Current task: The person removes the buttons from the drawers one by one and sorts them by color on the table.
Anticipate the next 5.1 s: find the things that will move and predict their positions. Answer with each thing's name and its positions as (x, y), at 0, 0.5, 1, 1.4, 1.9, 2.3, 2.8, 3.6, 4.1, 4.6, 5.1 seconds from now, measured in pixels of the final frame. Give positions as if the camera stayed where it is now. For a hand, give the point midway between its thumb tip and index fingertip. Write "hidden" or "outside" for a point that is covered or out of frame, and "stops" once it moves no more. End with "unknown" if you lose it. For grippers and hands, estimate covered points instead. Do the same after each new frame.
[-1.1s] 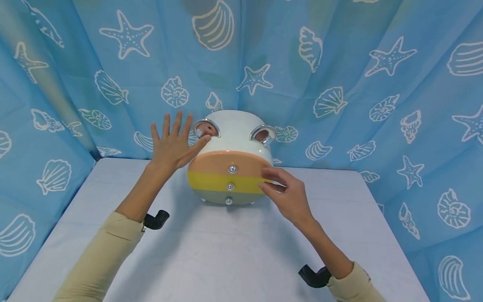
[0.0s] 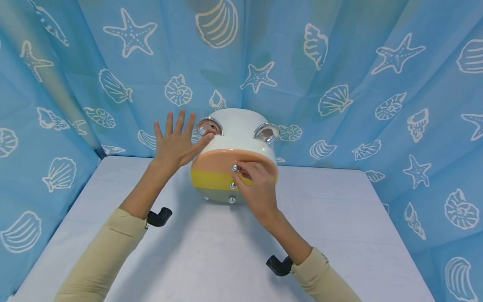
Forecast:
orange drawer: (234, 162) (234, 162) (234, 169) (233, 178) (232, 191) (231, 198) (232, 204) stops
green button: hidden hidden hidden (255, 164) (254, 176) (254, 183) (255, 188) stops
blue button: hidden hidden hidden (217, 161) (216, 172) (215, 180) (215, 186) stops
right hand: (238, 169) (239, 169) (239, 175) (238, 187) (237, 199) (236, 208) (236, 214) (236, 218) (265, 200) (264, 188) (258, 189)

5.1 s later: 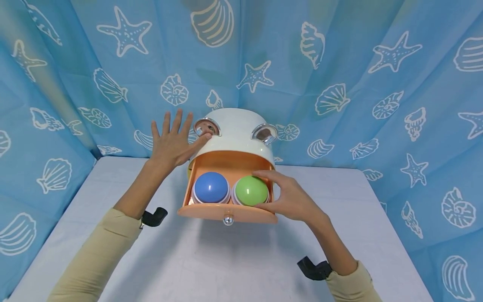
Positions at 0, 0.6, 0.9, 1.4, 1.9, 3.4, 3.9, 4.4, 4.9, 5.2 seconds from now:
green button: (251, 191) (252, 187) (261, 181) (298, 170) (307, 174) (297, 187) stops
right hand: (255, 189) (256, 186) (266, 178) (302, 168) (309, 172) (299, 183) unknown

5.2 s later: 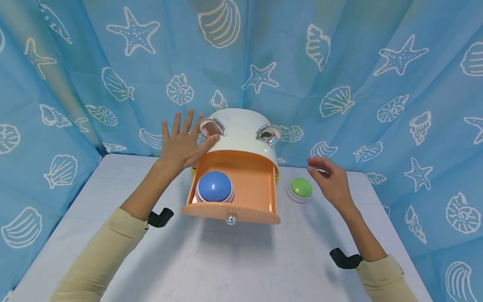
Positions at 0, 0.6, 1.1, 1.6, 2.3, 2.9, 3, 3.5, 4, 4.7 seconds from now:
blue button: (214, 187) (214, 187) (214, 187) (214, 188) (221, 182) (251, 171) (259, 168) (301, 162) (329, 169) (330, 190)
right hand: (309, 164) (257, 172) (232, 179) (222, 185) (229, 179) (260, 168) (268, 166) (307, 160) (332, 167) (333, 186)

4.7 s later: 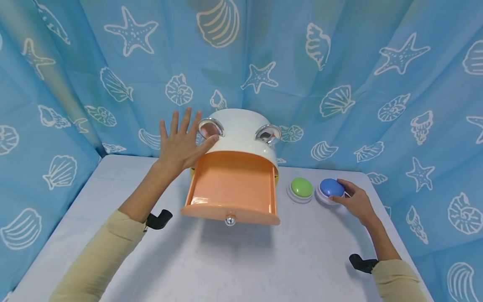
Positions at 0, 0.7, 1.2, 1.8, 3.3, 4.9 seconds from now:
orange drawer: (231, 208) (231, 208) (231, 208) (231, 208) (230, 207) (234, 172)
right hand: (334, 186) (329, 187) (331, 183) (319, 173) (234, 221) (238, 180)

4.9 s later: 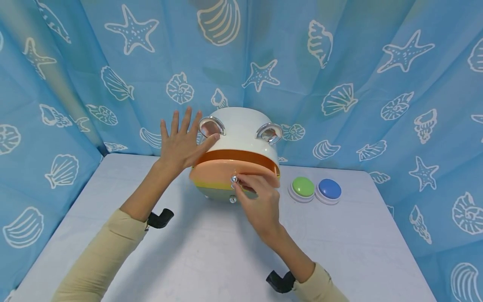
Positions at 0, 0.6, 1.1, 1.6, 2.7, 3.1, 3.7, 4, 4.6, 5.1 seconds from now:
orange drawer: (235, 171) (236, 163) stops
yellow drawer: (228, 186) (228, 186) (228, 186) (228, 186) (234, 184) (233, 190) (230, 207) (229, 213) (230, 216) (231, 217)
pink button: hidden hidden hidden hidden hidden (254, 179) (254, 189) (254, 195) stops
green button: hidden hidden hidden hidden hidden (220, 176) (218, 185) (217, 191) stops
right hand: (239, 179) (240, 169) (240, 169) (237, 185) (238, 188) (237, 196) (235, 212) (234, 218) (233, 223) (256, 211)

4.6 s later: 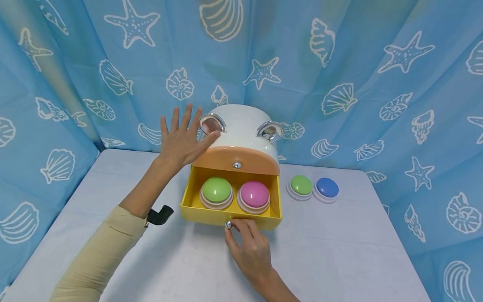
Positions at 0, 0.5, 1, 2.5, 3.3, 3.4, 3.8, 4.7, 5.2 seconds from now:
pink button: (254, 195) (254, 196) (254, 196) (252, 196) (250, 199) (251, 198) (256, 194) (314, 178) (338, 182)
right hand: (233, 221) (256, 209) (269, 186) (254, 196) (252, 198) (252, 198) (258, 192) (315, 175) (337, 179)

